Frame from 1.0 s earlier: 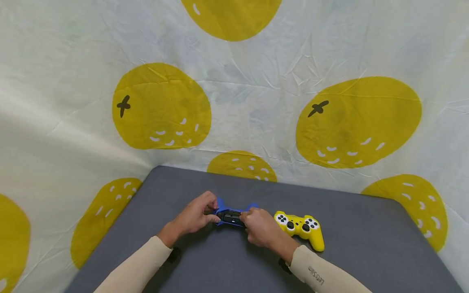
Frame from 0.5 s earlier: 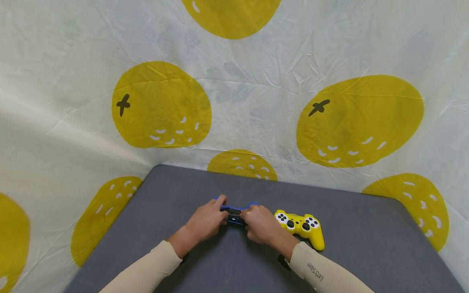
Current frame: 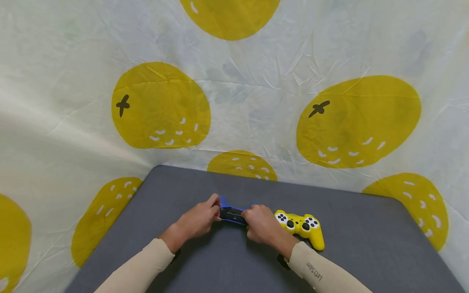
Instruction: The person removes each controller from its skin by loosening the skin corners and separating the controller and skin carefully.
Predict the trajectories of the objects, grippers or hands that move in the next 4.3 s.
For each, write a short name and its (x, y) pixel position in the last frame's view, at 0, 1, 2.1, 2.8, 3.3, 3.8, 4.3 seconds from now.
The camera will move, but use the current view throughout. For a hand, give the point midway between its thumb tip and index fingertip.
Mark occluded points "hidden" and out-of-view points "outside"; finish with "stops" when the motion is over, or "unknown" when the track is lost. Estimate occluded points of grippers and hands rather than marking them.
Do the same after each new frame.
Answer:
black game controller: (233, 216) (232, 216) (232, 216) (234, 212) (234, 210) (235, 208) (236, 206)
left hand: (224, 219) (216, 218) (229, 216) (230, 213) (229, 212) (230, 209) (230, 206)
right hand: (252, 225) (252, 225) (247, 222) (249, 215) (250, 213) (251, 212) (252, 209)

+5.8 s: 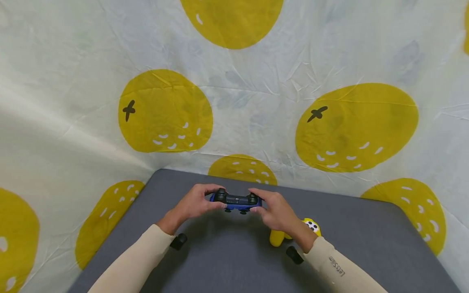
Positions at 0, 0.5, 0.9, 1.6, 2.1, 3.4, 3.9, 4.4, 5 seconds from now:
left hand: (232, 201) (231, 197) (231, 196) (229, 194) (227, 194) (226, 190) stops
right hand: (254, 201) (254, 197) (254, 197) (254, 196) (254, 196) (258, 193) (259, 191) (254, 197) (258, 195)

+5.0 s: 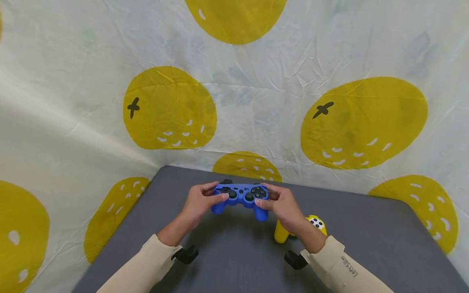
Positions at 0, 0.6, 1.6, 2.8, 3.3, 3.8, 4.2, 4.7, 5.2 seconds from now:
black game controller: (240, 193) (240, 194) (239, 197) (238, 201) (237, 203) (237, 204) (237, 205) stops
blue silicone controller skin: (240, 197) (239, 198) (238, 202) (237, 205) (237, 207) (236, 208) (236, 209) stops
left hand: (228, 189) (226, 191) (226, 195) (225, 198) (225, 200) (225, 202) stops
right hand: (262, 193) (261, 195) (260, 199) (259, 203) (258, 205) (256, 207) (256, 209) stops

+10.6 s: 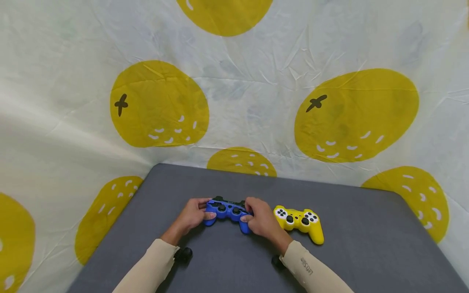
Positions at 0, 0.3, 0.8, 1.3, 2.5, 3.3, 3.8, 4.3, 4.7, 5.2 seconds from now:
right hand: (249, 217) (248, 216) (248, 217) (247, 214) (247, 214) (249, 217) (244, 213) (239, 206) (243, 205) (243, 205)

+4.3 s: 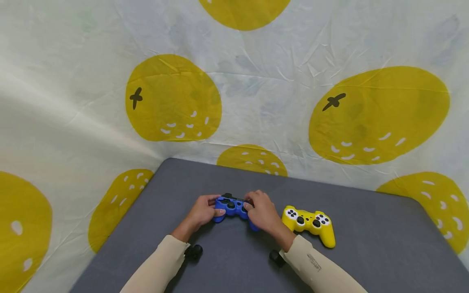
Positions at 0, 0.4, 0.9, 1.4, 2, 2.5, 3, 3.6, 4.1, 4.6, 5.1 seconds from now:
black game controller: (238, 203) (238, 203) (238, 203) (238, 203) (232, 201) (231, 200) (229, 199) (241, 203) stops
blue silicone controller skin: (237, 208) (238, 209) (238, 210) (238, 210) (235, 210) (234, 210) (226, 210) (238, 212) stops
right hand: (249, 205) (253, 204) (253, 204) (251, 212) (239, 205) (239, 203) (237, 210) (255, 208) (259, 221) stops

